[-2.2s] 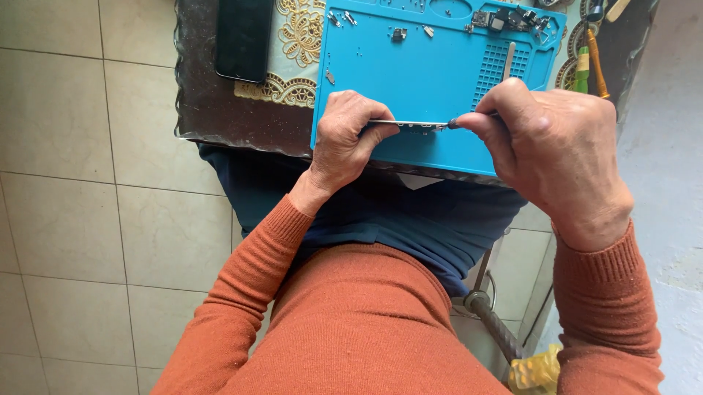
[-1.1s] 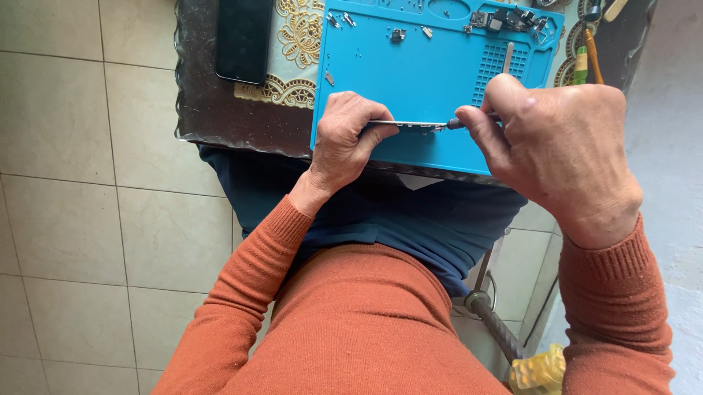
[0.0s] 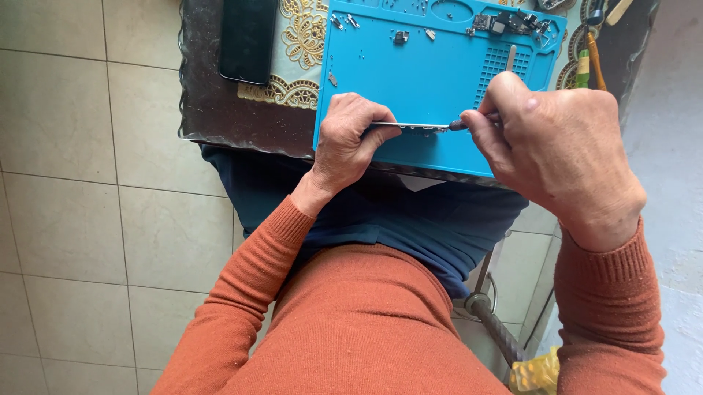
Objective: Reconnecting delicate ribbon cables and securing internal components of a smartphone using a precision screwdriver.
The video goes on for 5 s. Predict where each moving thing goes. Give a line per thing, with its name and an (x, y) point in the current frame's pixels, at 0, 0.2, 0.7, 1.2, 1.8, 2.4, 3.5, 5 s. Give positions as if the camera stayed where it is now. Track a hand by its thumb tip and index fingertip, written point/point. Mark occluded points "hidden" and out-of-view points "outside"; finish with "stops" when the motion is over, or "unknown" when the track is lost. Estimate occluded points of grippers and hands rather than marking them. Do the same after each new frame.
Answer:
copper-colored precision screwdriver: (489, 118) (489, 123) (484, 123) (488, 124) (490, 110) (482, 118) (413, 74) (445, 96)
left hand: (399, 129)/(393, 129) (399, 129)/(393, 129) (398, 129)/(393, 129) (398, 129)/(392, 129) (398, 129)/(393, 129) (401, 126)/(394, 122) (400, 117)/(393, 90) (374, 95)/(379, 94)
right hand: (472, 106)/(504, 116) (467, 106)/(514, 133) (465, 113)/(491, 116) (467, 109)/(501, 124) (473, 112)/(489, 100) (470, 113)/(477, 118) (408, 76)/(407, 73) (450, 96)/(450, 94)

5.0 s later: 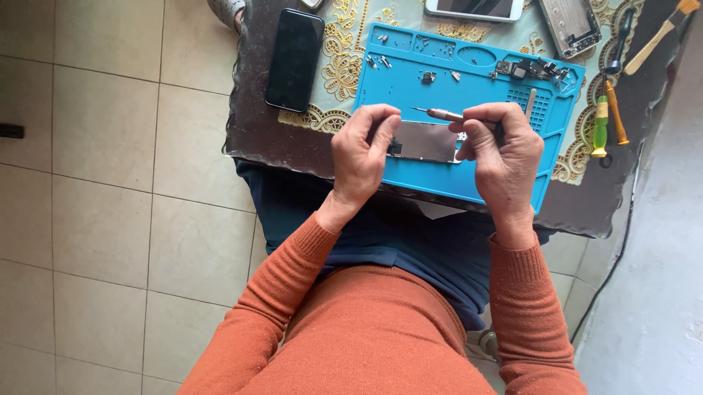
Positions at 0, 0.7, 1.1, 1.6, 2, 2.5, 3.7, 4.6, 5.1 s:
copper-colored precision screwdriver: (461, 118) (466, 125) (462, 129) (461, 130) (462, 131) stops
left hand: (397, 115)/(401, 115) (397, 109)/(410, 118) (398, 113)/(408, 118) (394, 114)/(406, 123) (395, 114)/(406, 127) stops
right hand: (466, 119)/(465, 117) (475, 123)/(472, 124) (466, 127)/(468, 127) (463, 131)/(465, 130) (465, 131)/(464, 131) (463, 132)/(463, 132) (464, 132)/(465, 133) (462, 133)/(465, 132) (469, 135)/(469, 133)

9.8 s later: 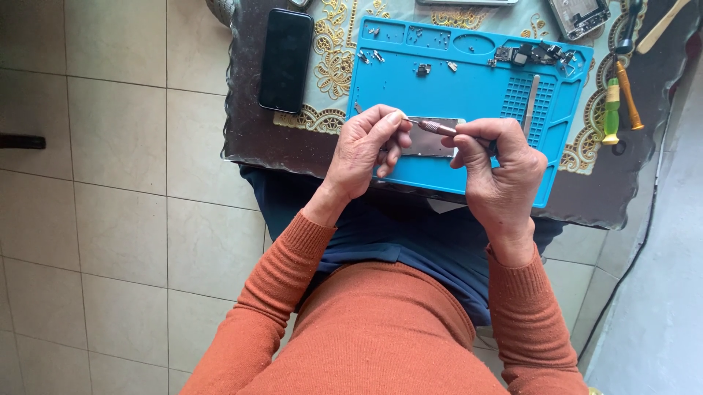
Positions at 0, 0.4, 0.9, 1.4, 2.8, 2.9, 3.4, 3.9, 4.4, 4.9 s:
copper-colored precision screwdriver: (457, 133) (458, 131) (465, 128) (498, 129) (475, 146) (475, 146) (475, 145) (454, 141) stops
left hand: (394, 113)/(406, 125) (393, 112)/(405, 123) (390, 111)/(407, 119) (405, 150)/(401, 105) (406, 144)/(402, 139) stops
right hand: (455, 131)/(456, 129) (456, 129)/(456, 128) (473, 124)/(470, 126) (508, 129)/(519, 126) (473, 146)/(478, 142) (472, 146)/(477, 141) (471, 145)/(476, 144) (456, 141)/(463, 143) (454, 139)/(464, 138) (459, 129)/(489, 145)

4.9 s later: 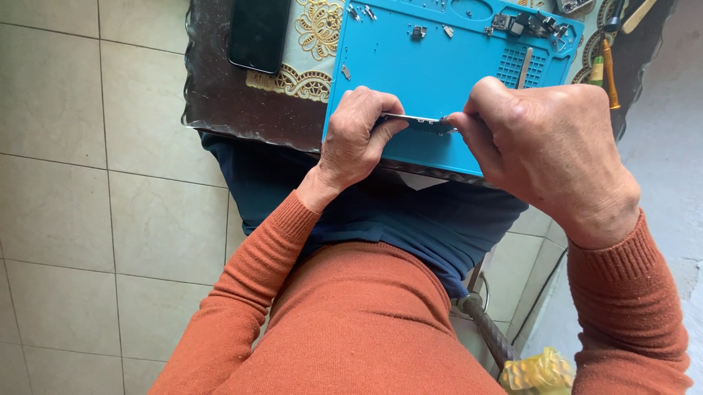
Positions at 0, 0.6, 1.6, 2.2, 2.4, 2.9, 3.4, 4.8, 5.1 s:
left hand: (403, 120)/(401, 116) (404, 119)/(402, 116) (404, 118)/(402, 115) (415, 119)/(422, 116) stops
right hand: (464, 107)/(497, 126) (459, 108)/(494, 121) (462, 114)/(475, 104) (467, 122)/(476, 118) (468, 113)/(484, 115) (465, 112)/(471, 98) (459, 108)/(480, 88) (459, 92)/(508, 114) (469, 105)/(489, 107)

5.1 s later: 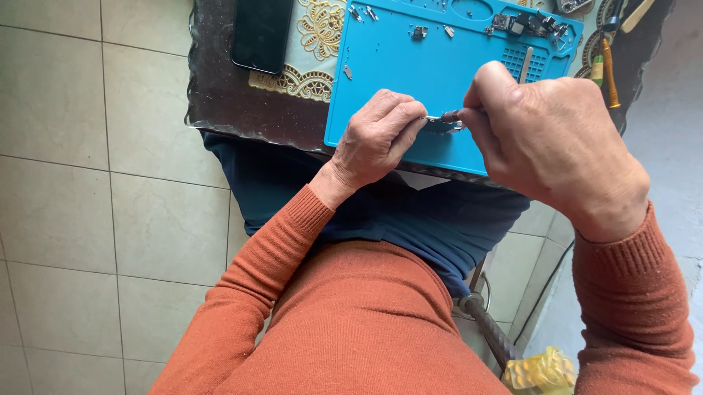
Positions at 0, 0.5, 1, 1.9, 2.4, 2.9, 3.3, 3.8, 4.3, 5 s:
copper-colored precision screwdriver: (467, 113) (464, 116) (472, 113) (498, 107) (495, 114) (494, 111) (492, 111) (489, 110) (485, 112) (462, 121)
right hand: (471, 104)/(491, 106) (471, 104)/(490, 108) (479, 102)/(492, 98) (508, 120)/(497, 111) (489, 132)/(476, 116) (485, 130)/(474, 115) (484, 129)/(474, 114) (481, 130)/(473, 116) (470, 130)/(469, 116) (433, 146)/(442, 143)

